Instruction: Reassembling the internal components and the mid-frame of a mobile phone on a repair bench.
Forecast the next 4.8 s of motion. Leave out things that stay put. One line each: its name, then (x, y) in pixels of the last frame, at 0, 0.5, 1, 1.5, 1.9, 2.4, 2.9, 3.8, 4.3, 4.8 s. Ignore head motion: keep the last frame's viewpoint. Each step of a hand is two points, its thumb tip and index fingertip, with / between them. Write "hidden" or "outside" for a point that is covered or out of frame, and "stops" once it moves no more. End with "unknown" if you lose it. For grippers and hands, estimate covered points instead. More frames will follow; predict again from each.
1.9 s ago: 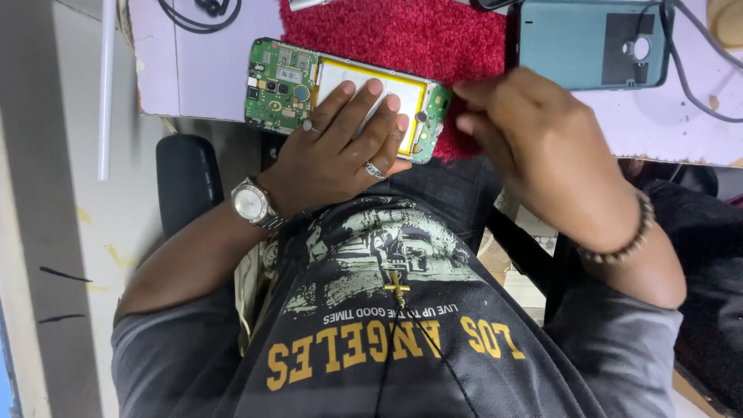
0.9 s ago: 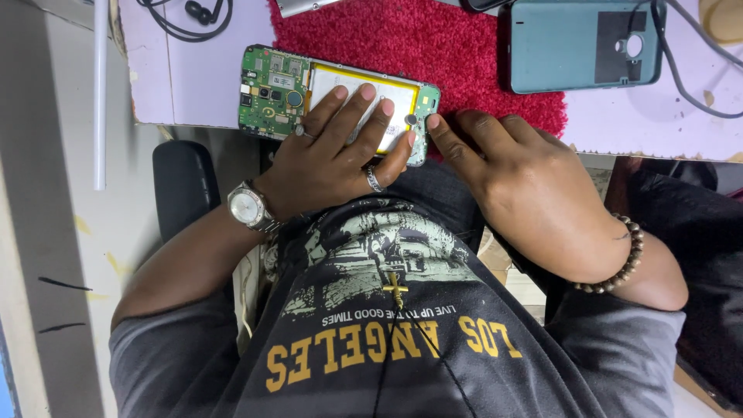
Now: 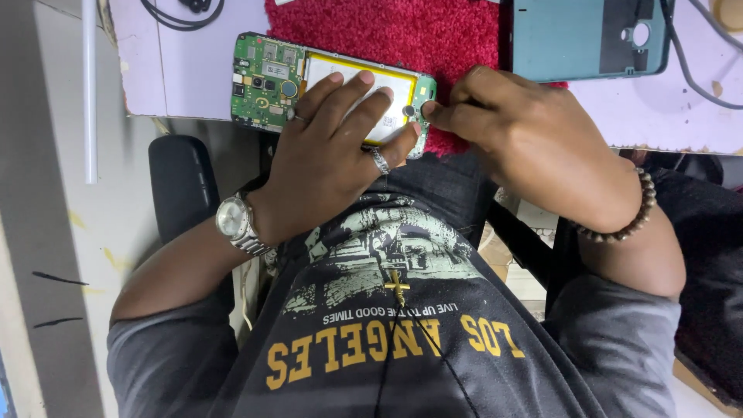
left hand: (414, 132)/(414, 127) (417, 133)/(404, 121) (418, 136)/(413, 119) (400, 138)/(414, 129) (398, 140)/(409, 133) (418, 139)/(423, 129) (412, 138)/(422, 130) stops
right hand: (481, 126)/(433, 114) (503, 84)/(460, 69) (462, 74)/(438, 54) (462, 89)/(417, 83) (472, 90)/(421, 81) (455, 90)/(415, 88) (411, 113)/(399, 106) (413, 114)/(401, 107) (431, 101)/(402, 111) (433, 99)/(406, 118)

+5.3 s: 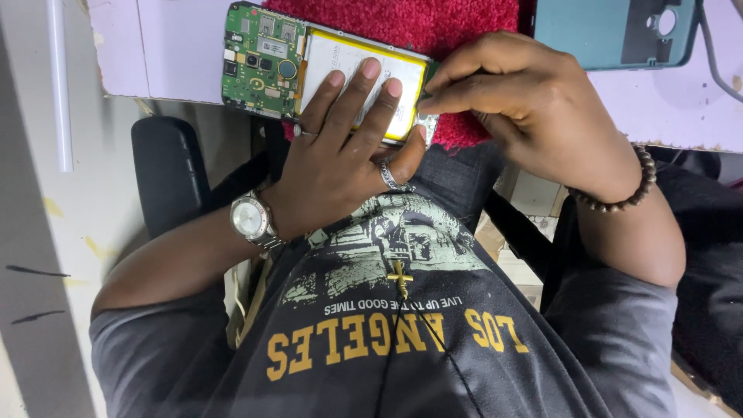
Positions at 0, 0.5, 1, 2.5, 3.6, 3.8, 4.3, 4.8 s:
left hand: (417, 127)/(418, 131) (403, 131)/(398, 129) (400, 126)/(398, 128) (406, 133)/(397, 134) (407, 143)/(396, 137) (407, 142)/(399, 134) (413, 148)/(400, 130) (315, 119)/(277, 114)
right hand: (461, 87)/(423, 104) (450, 100)/(421, 118) (464, 90)/(423, 111) (518, 108)/(445, 111) (434, 137)/(422, 130) (431, 132)/(421, 129) (431, 166)/(430, 138) (413, 150)/(423, 143)

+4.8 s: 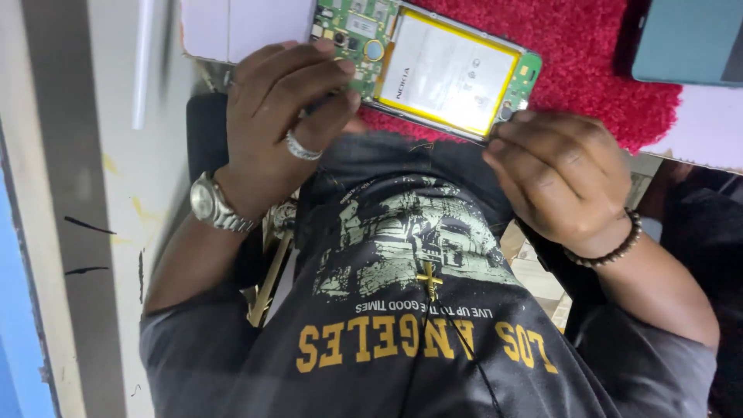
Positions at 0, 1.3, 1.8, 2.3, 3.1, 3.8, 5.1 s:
opened Nokia phone with exposed battery and green circuit boards: (424, 66) (415, 61) (442, 79) (448, 75) stops
left hand: (382, 107)/(353, 98) (377, 104)/(375, 99) (405, 131)/(402, 128) (411, 121)/(410, 121) (455, 125)/(436, 127) (495, 136)/(510, 123) (515, 126)/(534, 118)
right hand: (485, 151)/(499, 144) (468, 157)/(479, 127) (499, 124)/(480, 114) (479, 126)/(483, 119) (513, 136)/(504, 125) (566, 128)/(580, 121) (562, 127)/(556, 126)

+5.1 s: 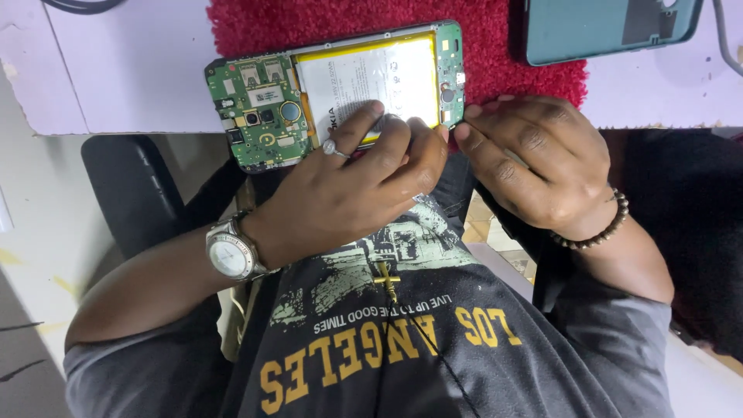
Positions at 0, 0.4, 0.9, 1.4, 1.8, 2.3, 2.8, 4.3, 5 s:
left hand: (424, 136)/(438, 127) (411, 142)/(426, 130) (396, 139)/(425, 135) (380, 126)/(429, 128) (403, 137)/(426, 130) (402, 134)/(422, 127) (403, 133)/(422, 126) (404, 141)/(417, 128) (409, 137)/(418, 128)
right hand: (467, 133)/(462, 133) (459, 132)/(456, 130) (456, 128)/(455, 126) (456, 122)/(453, 122) (458, 125)/(460, 124) (451, 124)/(452, 122) (452, 128)/(451, 122) (459, 134)/(453, 121) (463, 128)/(466, 121)

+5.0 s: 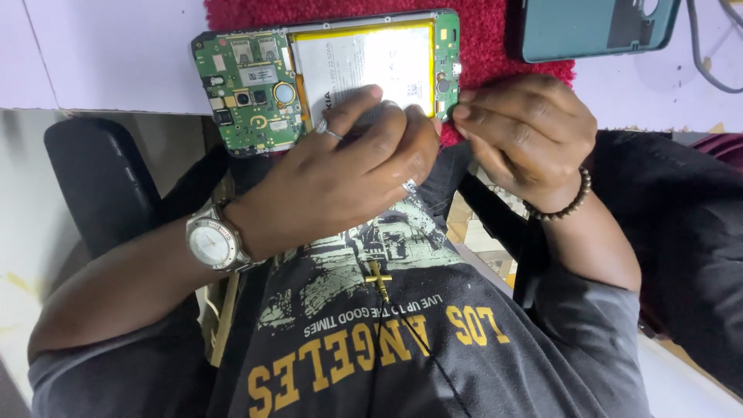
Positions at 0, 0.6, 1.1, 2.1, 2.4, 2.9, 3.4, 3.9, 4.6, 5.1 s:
opened Nokia phone with exposed battery and green circuit boards: (329, 81) (331, 77) (327, 82) (314, 85) (315, 81) (314, 73) (313, 72) (318, 69) (312, 70) (308, 71)
left hand: (407, 129)/(416, 120) (391, 146)/(424, 138) (306, 150)/(274, 126) (281, 169)/(261, 121) (276, 158)/(263, 116) (271, 127)/(263, 113) (269, 121)/(261, 113) (289, 115)/(280, 118) (272, 106)/(261, 106) (268, 109)/(257, 108)
right hand: (460, 121)/(463, 115) (459, 133)/(458, 116) (452, 145)/(450, 123) (306, 138)/(307, 125) (304, 145)/(306, 125) (298, 128)/(308, 117) (300, 118)/(309, 116) (310, 112)/(312, 107) (310, 121)/(309, 111) (295, 119)/(299, 111)

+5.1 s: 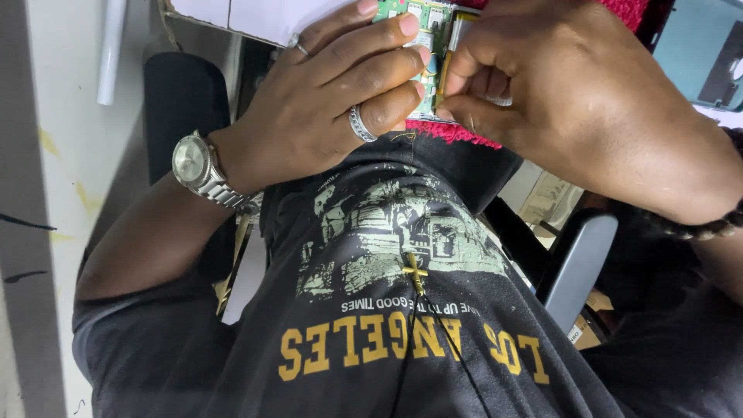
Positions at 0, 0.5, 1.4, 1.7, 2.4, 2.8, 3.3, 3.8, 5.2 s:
opened Nokia phone with exposed battery and green circuit boards: (485, 64) (482, 63) (482, 64) (488, 61) (484, 88) (486, 87) (478, 88) (528, 40) (496, 224)
left hand: (423, 89)/(422, 86) (418, 88)/(418, 82) (420, 107)/(406, 94) (420, 131)/(406, 91) (361, 110)/(359, 73) (377, 118)/(390, 54) (379, 119)/(404, 61) (373, 64)/(418, 30) (457, 198)/(536, 230)
right hand: (443, 105)/(454, 99) (438, 100)/(452, 100) (446, 94)/(456, 93) (472, 74)/(467, 56) (445, 146)/outside (429, 135)/outside (421, 135)/outside (444, 129)/outside (579, 189)/(591, 191)

